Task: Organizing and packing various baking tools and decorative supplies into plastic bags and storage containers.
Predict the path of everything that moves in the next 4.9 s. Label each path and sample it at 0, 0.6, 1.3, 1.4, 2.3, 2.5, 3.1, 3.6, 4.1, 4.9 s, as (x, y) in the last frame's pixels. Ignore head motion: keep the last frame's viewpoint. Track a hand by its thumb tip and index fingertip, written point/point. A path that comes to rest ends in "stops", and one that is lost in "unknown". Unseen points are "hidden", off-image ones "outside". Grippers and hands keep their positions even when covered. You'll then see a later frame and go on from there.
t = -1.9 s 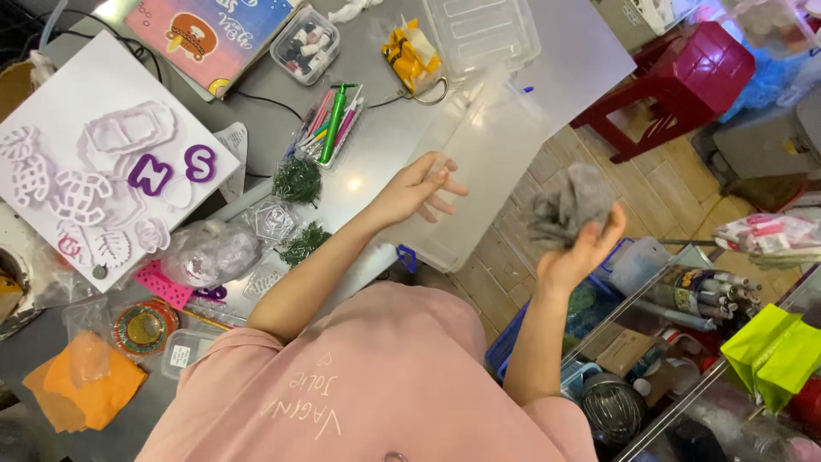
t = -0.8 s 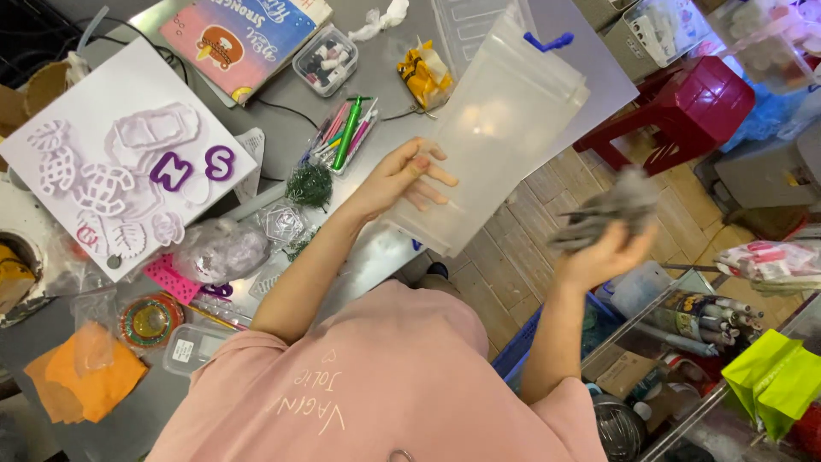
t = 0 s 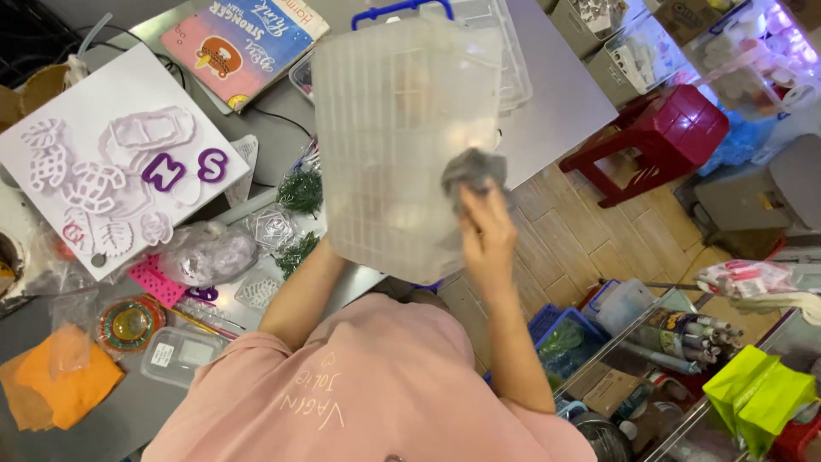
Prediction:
clear storage box with blue handles: (408, 148) (455, 190) (434, 170) (435, 166) (440, 151) (436, 176) stops
gray cleaning cloth: (475, 180) (570, 195) (560, 82) (561, 86) stops
clear ribbed box lid: (498, 51) (498, 51) (498, 51) (498, 51) outside (410, 29) outside (599, 72) (228, 180) (383, 120)
beige tissue: hidden hidden hidden hidden hidden hidden hidden hidden (428, 68) (383, 38)
left hand: (324, 149)/(348, 150) (413, 243)/(399, 219) (449, 228)/(434, 209) (445, 225)/(425, 207) (417, 145)/(386, 123) (395, 105)/(363, 90) (432, 93)/(400, 60) (504, 106)/(516, 59) (271, 249)/(188, 227) (360, 198)/(321, 150)
right hand: (465, 218)/(464, 188) (583, 183)/(580, 171) (589, 69)/(586, 50) (588, 69)/(585, 52) (574, 1)/(578, 9) (514, 45)/(518, 51) (594, 76)/(590, 75) (633, 155)/(609, 145) (419, 84)/(428, 62) (390, 94)/(368, 52)

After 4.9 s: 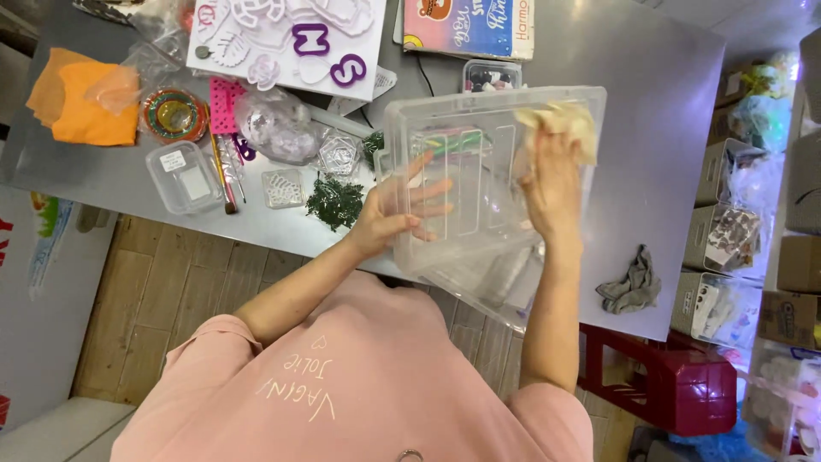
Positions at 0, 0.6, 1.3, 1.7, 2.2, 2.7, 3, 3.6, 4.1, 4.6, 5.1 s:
clear ribbed box lid: (494, 180) (507, 135) (570, 158) (587, 150) (573, 199) (556, 185) (560, 183) (517, 187) (539, 229) (527, 215) (518, 129)
beige tissue: (559, 128) (438, 213) (640, 240) (662, 211) (467, 201) (524, 170) (551, 146) (549, 212) (481, 177) (619, 156) (478, 232)
left hand: (417, 220)/(428, 156) (421, 187)/(426, 132) (431, 184)/(451, 129) (453, 228)/(498, 213) (441, 231)/(482, 177) (422, 216)/(475, 149) (424, 225)/(478, 155) (391, 211)/(449, 147) (428, 227)/(477, 180) (427, 218)/(483, 169) (383, 120)/(447, 92)
right hand: (520, 172)/(538, 124) (413, 276)/(420, 227) (671, 258)/(684, 227) (679, 217)/(707, 202) (470, 216)/(469, 212) (532, 194)/(534, 187) (572, 161)/(578, 147) (566, 218)/(564, 220) (499, 184)/(497, 176) (625, 166)/(630, 167) (477, 238)/(470, 234)

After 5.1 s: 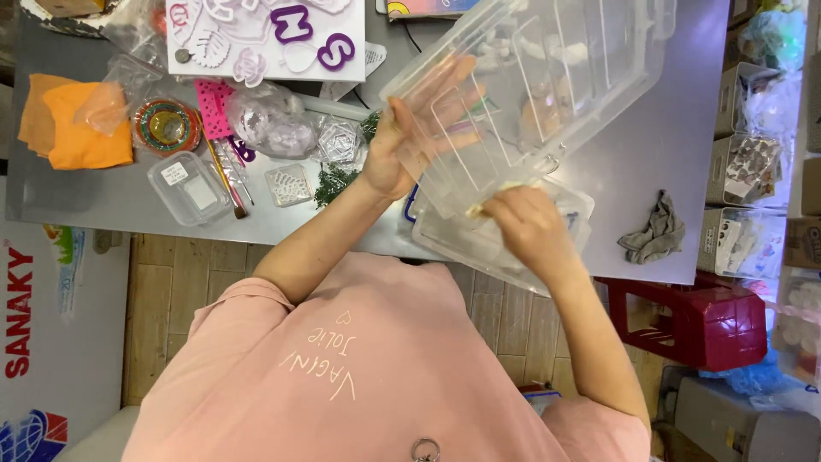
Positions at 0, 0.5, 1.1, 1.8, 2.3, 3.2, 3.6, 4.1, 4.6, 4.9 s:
clear storage box with blue handles: (494, 234) (494, 234) (494, 234) (494, 234) (494, 234) (494, 234) (501, 210) (476, 206) (468, 214) (479, 212)
clear ribbed box lid: (529, 83) (695, 80) (651, 133) (707, 188) (614, 147) (614, 99) (663, 96) (639, 94) stops
beige tissue: (494, 199) (728, 213) (625, 402) outside (743, 147) (651, 178) stops
clear tray of colorful modeling tools: (455, 118) (455, 118) (455, 118) (455, 118) (455, 118) (455, 118) (455, 118) (455, 118) (484, 94) (543, 131)
left hand: (387, 97)/(449, 55) (570, 149)/(628, 101) (614, 163)/(646, 167) (589, 179)/(637, 140) (484, 171)/(527, 117) (549, 189)/(533, 147) (437, 212)/(422, 165) (404, 216)/(384, 180) (399, 214)/(384, 177) (420, 208)/(401, 166)
right hand: (498, 207)/(490, 204) (723, 216)/(732, 225) (650, 408)/(653, 415) outside (794, 170)/(810, 168) (634, 196)/(639, 176) (685, 142)/(675, 139) (510, 126)/(516, 102) (521, 98)/(515, 99) (598, 117)/(581, 103)

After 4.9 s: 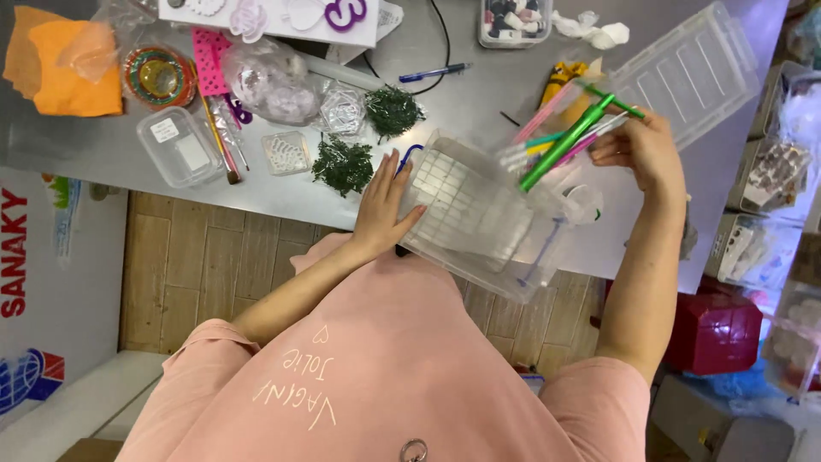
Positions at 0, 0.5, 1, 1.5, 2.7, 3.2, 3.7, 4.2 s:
clear storage box with blue handles: (485, 216) (474, 211) (477, 204) (483, 217) (472, 205) (483, 197) (485, 193) (482, 190)
clear tray of colorful modeling tools: (564, 136) (496, 227) (519, 237) (497, 226) stops
small tub of black and white pieces: (516, 21) hidden hidden hidden (515, 29) (497, 171) (454, 166) (458, 167)
left hand: (424, 205)/(409, 160) (474, 224)/(476, 209) (499, 239)/(501, 211) (483, 209)/(481, 179) (404, 219)/(396, 181) (414, 187)/(420, 153) stops
right hand: (625, 125)/(609, 107) (547, 223)/(550, 203) (560, 259)/(561, 248) (577, 266)/(577, 254) (519, 48)/(513, 52) (522, 186)/(517, 176) (468, 175)/(486, 164) (440, 181)/(470, 182)

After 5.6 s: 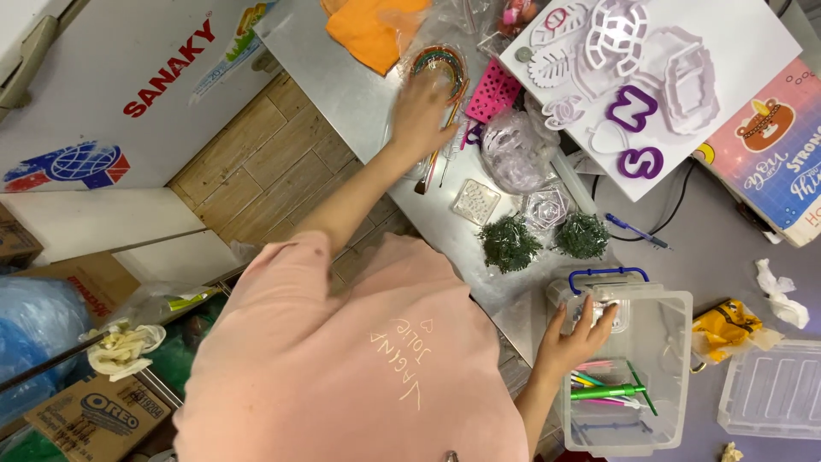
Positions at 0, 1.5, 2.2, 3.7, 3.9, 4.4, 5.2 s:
clear storage box with blue handles: (626, 370) (616, 362) (616, 362) (628, 376) (627, 363) (640, 385) (640, 385)
small clear lidded container with label: (404, 144) (622, 355) (597, 319) (623, 336) (643, 340) stops
bag of dark green sprigs: (581, 236) (581, 236) (581, 236) (581, 236) (587, 244) (558, 317) (554, 291)
white hexagon cutter set: (545, 209) (545, 209) (545, 209) (545, 209) (545, 209) (545, 209) (574, 234)
left hand: (455, 131)/(450, 82) (470, 220)/(484, 187) (509, 249)/(525, 222) (594, 346)/(616, 321) (590, 279)/(615, 251) (550, 346)/(555, 303) (564, 272)/(592, 219)
right hand: (565, 305)/(590, 296) (638, 381)/(629, 369) (579, 333)/(611, 335) (633, 452)/(644, 449) (640, 458)/(648, 454) (567, 379)/(585, 363) (546, 325)/(574, 323)

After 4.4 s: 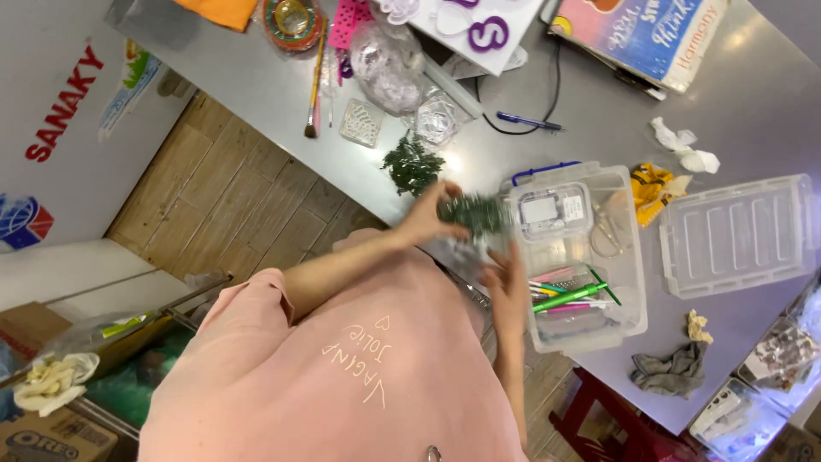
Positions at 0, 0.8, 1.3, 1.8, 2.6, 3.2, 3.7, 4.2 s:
bag of dark green sprigs: (475, 213) (456, 182) (459, 194) stops
white hexagon cutter set: (436, 122) (456, 118) (452, 168) (441, 123) stops
empty clear plastic bag: outside outside outside outside outside outside (357, 131) (343, 167)
small transparent cutter bag: hidden (461, 111) (456, 155) (520, 138) (515, 161) hidden hidden hidden
left hand: (466, 235)/(460, 194) (449, 150)/(460, 91) (383, 126)/(398, 94) (387, 135)/(402, 108) (357, 134)/(367, 110) outside (290, 85)/(291, 79) (284, 189)/(349, 145)
right hand: (496, 268)/(510, 248) (450, 211)/(480, 204) (457, 172)/(471, 170) (548, 123)/(561, 107) (522, 140)/(540, 135) (430, 115)/(443, 102) (350, 135)/(378, 114) (308, 184)/(297, 158)

